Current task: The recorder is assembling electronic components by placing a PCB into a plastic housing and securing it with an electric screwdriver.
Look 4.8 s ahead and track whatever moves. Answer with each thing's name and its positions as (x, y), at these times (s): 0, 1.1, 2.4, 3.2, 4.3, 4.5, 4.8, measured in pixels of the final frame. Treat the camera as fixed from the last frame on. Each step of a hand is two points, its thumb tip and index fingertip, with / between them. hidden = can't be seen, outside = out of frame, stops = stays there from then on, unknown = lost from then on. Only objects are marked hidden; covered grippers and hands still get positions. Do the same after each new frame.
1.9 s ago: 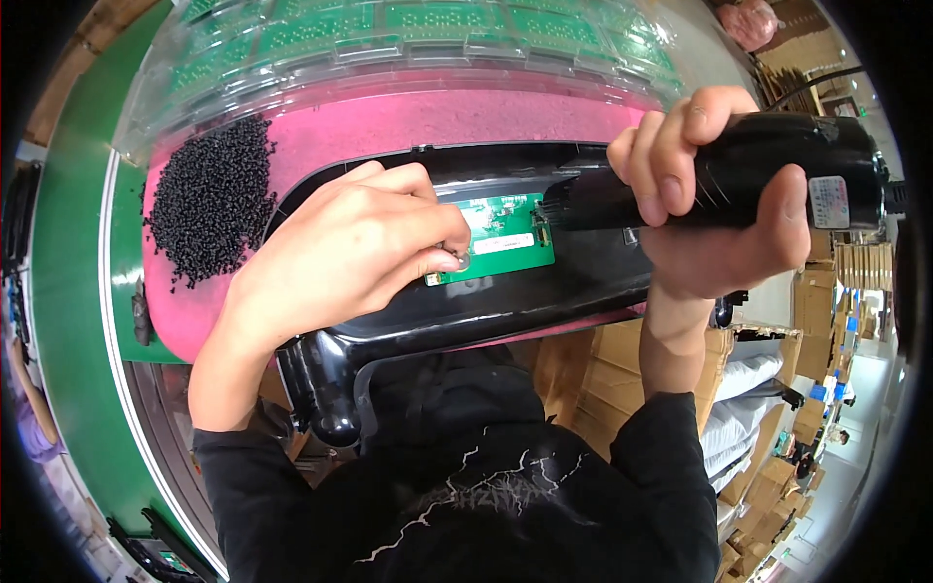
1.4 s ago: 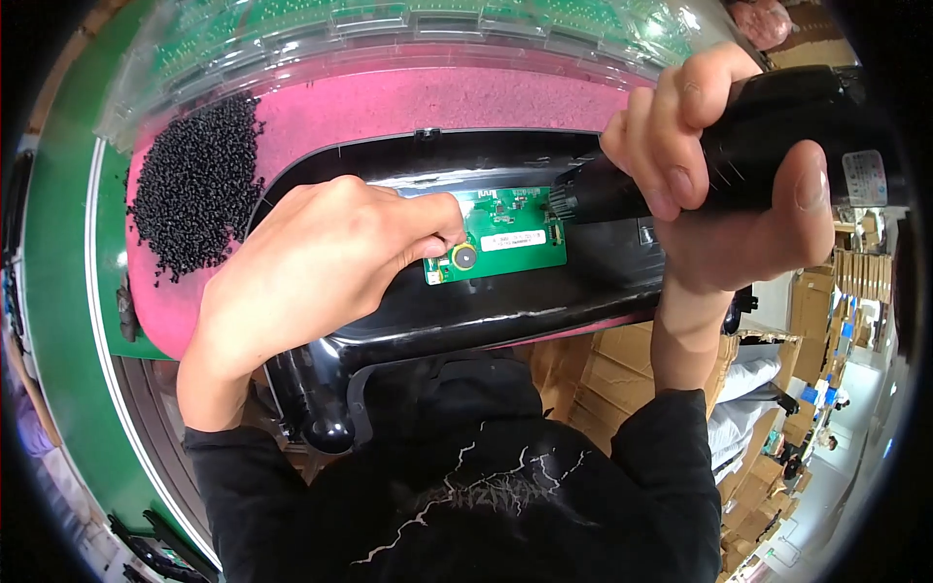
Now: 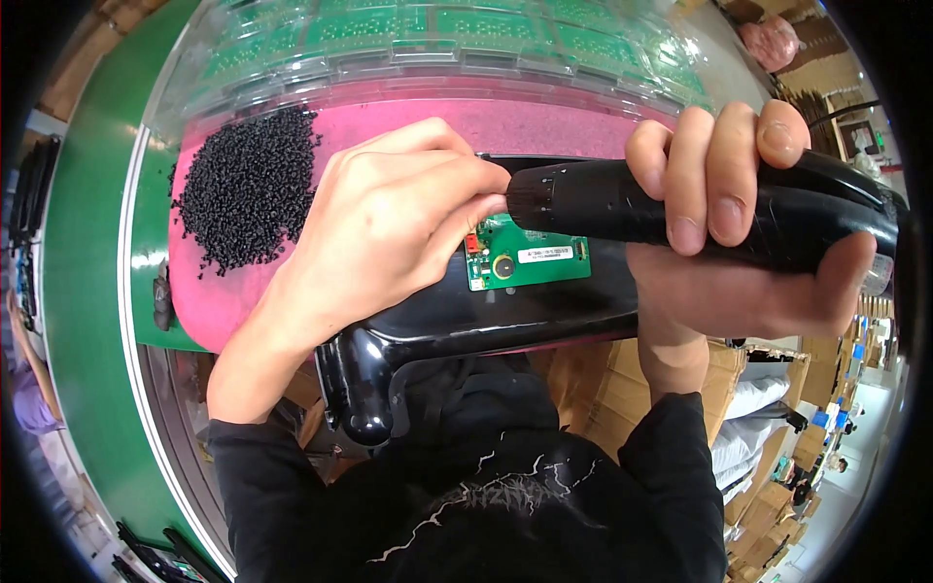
black electric screwdriver: (700, 208) (689, 231) (663, 279) (726, 329) (735, 242) (734, 238) (736, 207)
left hand: (482, 204)/(487, 181) (475, 210)/(470, 193) (480, 242)/(472, 215) (502, 283)/(501, 263) (467, 285)/(493, 220) (471, 273)/(493, 218) (417, 156)/(423, 121)
right hand: (872, 272)/(767, 126) (856, 307)/(743, 161) (681, 447)/(586, 247) (840, 456)/(844, 352) (823, 316)/(726, 211) (826, 291)/(721, 204) (808, 214)/(705, 174)

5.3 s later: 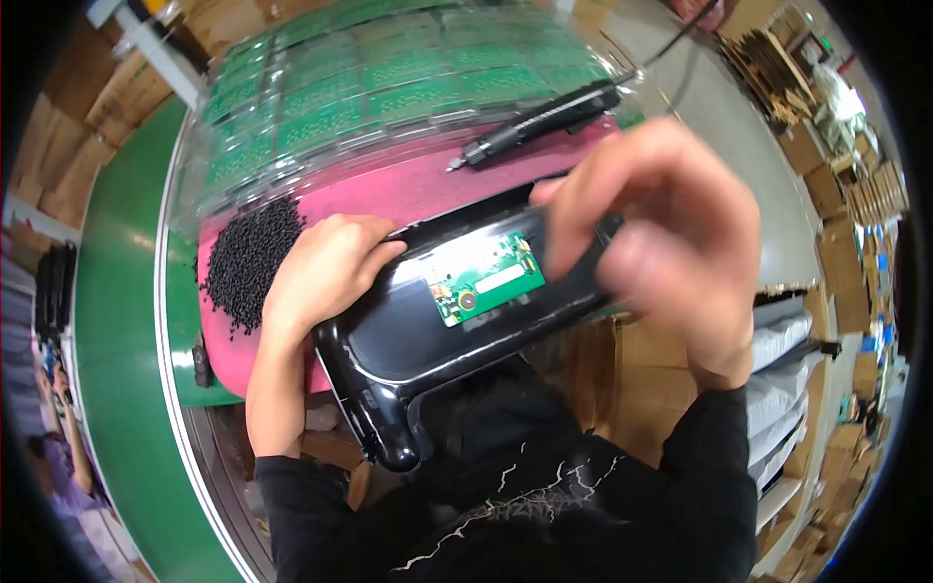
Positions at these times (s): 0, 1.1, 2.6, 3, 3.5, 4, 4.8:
black plastic housing: (481, 313) (118, 367) hidden hidden (126, 464) stops
green circuit board: (485, 280) (118, 395) hidden hidden (136, 478) stops
black plastic housing: hidden hidden (772, 357) (844, 281) (566, 269) (487, 268) (480, 267)
left hand: (400, 254)/(387, 244) (116, 419)/(119, 403) (314, 311)/(322, 303) (311, 326)/(322, 323) (357, 288)/(353, 244) (398, 225)/(382, 208) (390, 194)/(372, 186)
right hand: (608, 279)/(585, 202) (623, 523)/(605, 506) (779, 348)/(770, 358) (853, 293)/(860, 293) (681, 311)/(685, 302) (545, 226)/(543, 197) (218, 126)/(220, 76)

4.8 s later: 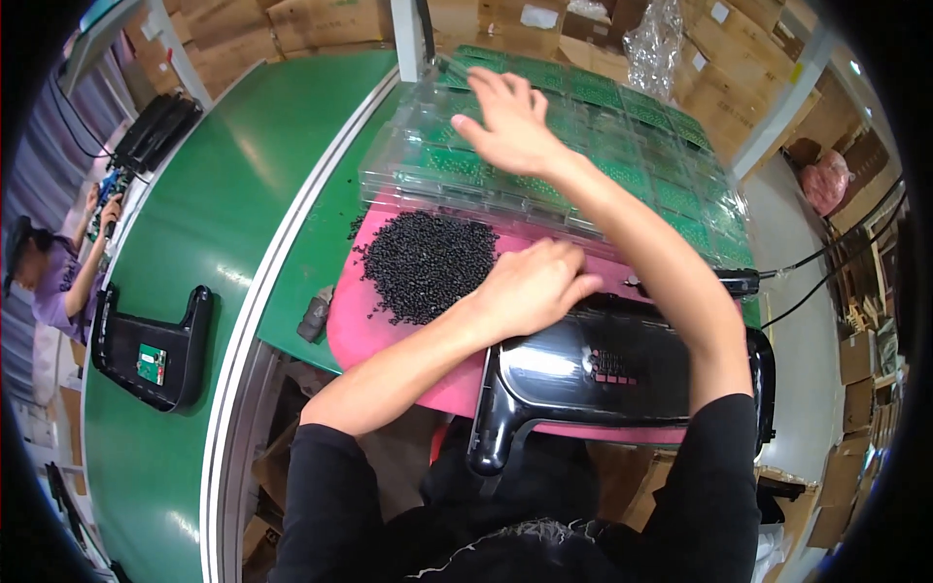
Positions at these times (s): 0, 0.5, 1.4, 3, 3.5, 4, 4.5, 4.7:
black plastic housing: (612, 372) (584, 400) stops
green circuit board: hidden (647, 276) (642, 367) (609, 353) (601, 347) (596, 345) (588, 346) (586, 341)
left hand: (589, 284)/(573, 268) (619, 305)/(644, 292) (585, 376)/(603, 330) (547, 379)/(574, 327) (538, 374)/(562, 319) (537, 371)/(561, 315) (541, 366)/(561, 315) (543, 363)/(554, 312)
right hand: (464, 125)/(480, 81) (679, 384)/(686, 270) (682, 323)/(668, 331) (634, 398)/(650, 344) (626, 388)/(639, 340) (625, 388)/(637, 339) (627, 386)/(637, 335) (633, 392)/(647, 324)

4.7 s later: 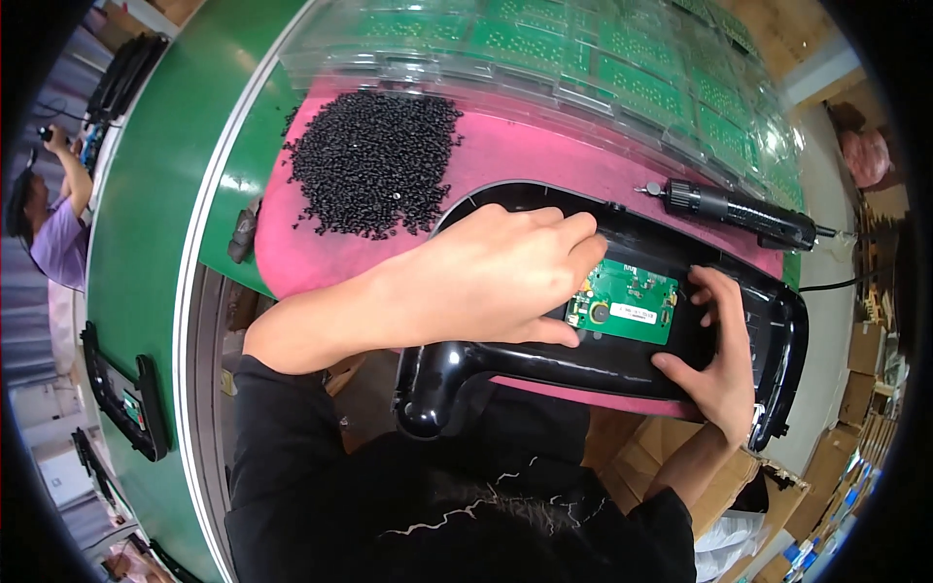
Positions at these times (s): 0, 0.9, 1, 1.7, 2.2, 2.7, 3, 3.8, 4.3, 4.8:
black electric screwdriver: (736, 213) (768, 187) (783, 199) (770, 339) (749, 355) (772, 359) (754, 363) (785, 342) (781, 332) (779, 330)
left hand: (558, 314)/(581, 243) (448, 112)/(455, 92) (469, 115)/(478, 97) (583, 253)/(590, 232) (582, 265)/(586, 246) (564, 270)/(573, 251) (576, 296)/(588, 274) (570, 323)/(580, 307) (564, 316)/(567, 307) (561, 317)/(566, 310)
right hand: (668, 361)/(702, 277) (799, 168)/(785, 133) (828, 188)/(811, 148) (840, 469)/(863, 420) (788, 490)/(832, 437) (842, 464)/(857, 418) (837, 464)/(848, 418) (852, 372)/(850, 311) (844, 386)/(848, 314) (840, 358)/(836, 291)

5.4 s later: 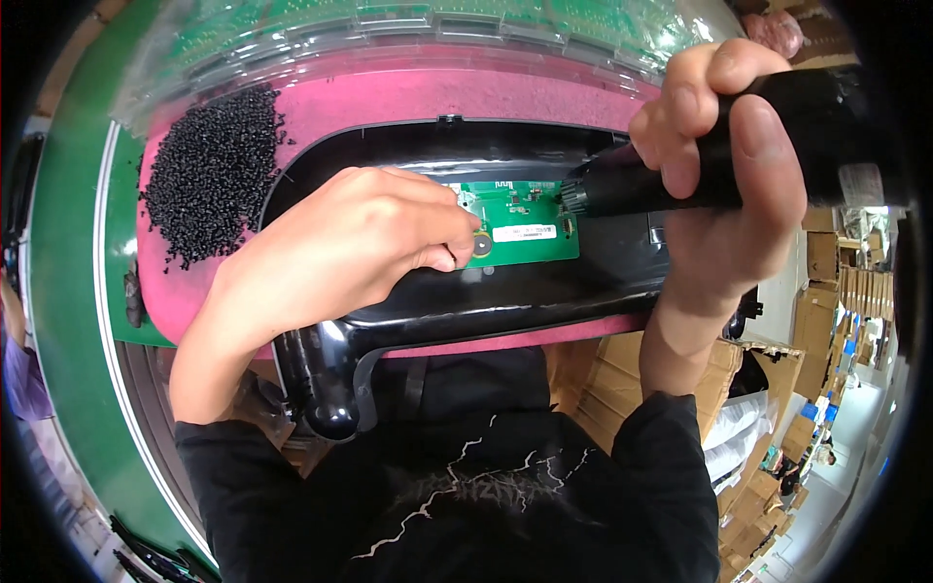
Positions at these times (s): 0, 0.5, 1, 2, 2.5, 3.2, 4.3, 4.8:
black electric screwdriver: (729, 157) (719, 246) (706, 225) (711, 180) (712, 189) (697, 141) (698, 238) (691, 226)
left hand: (449, 263)/(453, 246) (463, 245)/(462, 215) (451, 222)/(454, 191) (438, 197)/(426, 177) (442, 210)/(422, 192) (444, 215)/(430, 193) (457, 204)/(456, 183) (456, 229)/(471, 196)
right hand: (778, 148)/(722, 73) (880, 393)/(880, 269) unknown

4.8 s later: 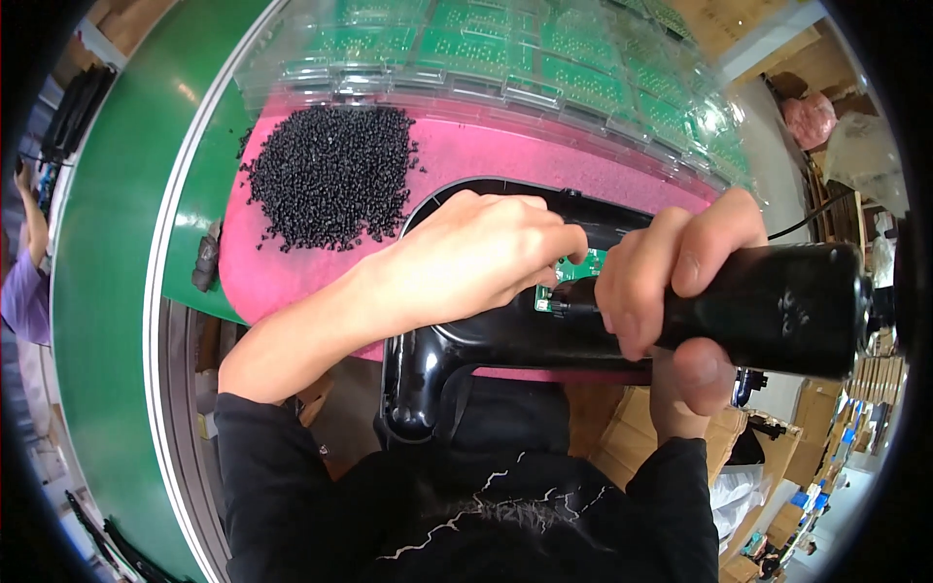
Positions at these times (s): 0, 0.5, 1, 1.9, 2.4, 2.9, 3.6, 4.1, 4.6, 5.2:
black electric screwdriver: (714, 306) (734, 333) (731, 346) (765, 293) (722, 242) (711, 227) (696, 207) stops
black plastic housing: (561, 328) (561, 328) (561, 328) (561, 328) (582, 330) (633, 311) (116, 216) (109, 213) (73, 272) (73, 272)
green circuit board: (580, 273) (580, 273) (580, 273) (580, 273) (592, 308) (522, 340) (107, 232) (103, 226) (92, 253) (92, 253)
black plastic housing: hidden hidden hidden hidden hidden hidden hidden (749, 435) (766, 458) (753, 294)
left hand: (550, 275)/(567, 252) (555, 304)/(585, 268) (568, 324)/(596, 256) (514, 177)/(524, 145) (508, 227)/(508, 197) (379, 272)/(378, 247) (96, 291)/(105, 279) (79, 248)/(78, 230) (133, 124)/(164, 80) (579, 126)/(589, 112)
right hand: (685, 381)/(702, 264) (827, 397)/(828, 320) (843, 414)/(853, 329) (799, 299)/(792, 246) (792, 200)/(774, 191) (848, 347)/(869, 346) (774, 415)/(753, 401) (772, 420)/(757, 407) (758, 434)/(746, 433) (752, 441)/(759, 447)

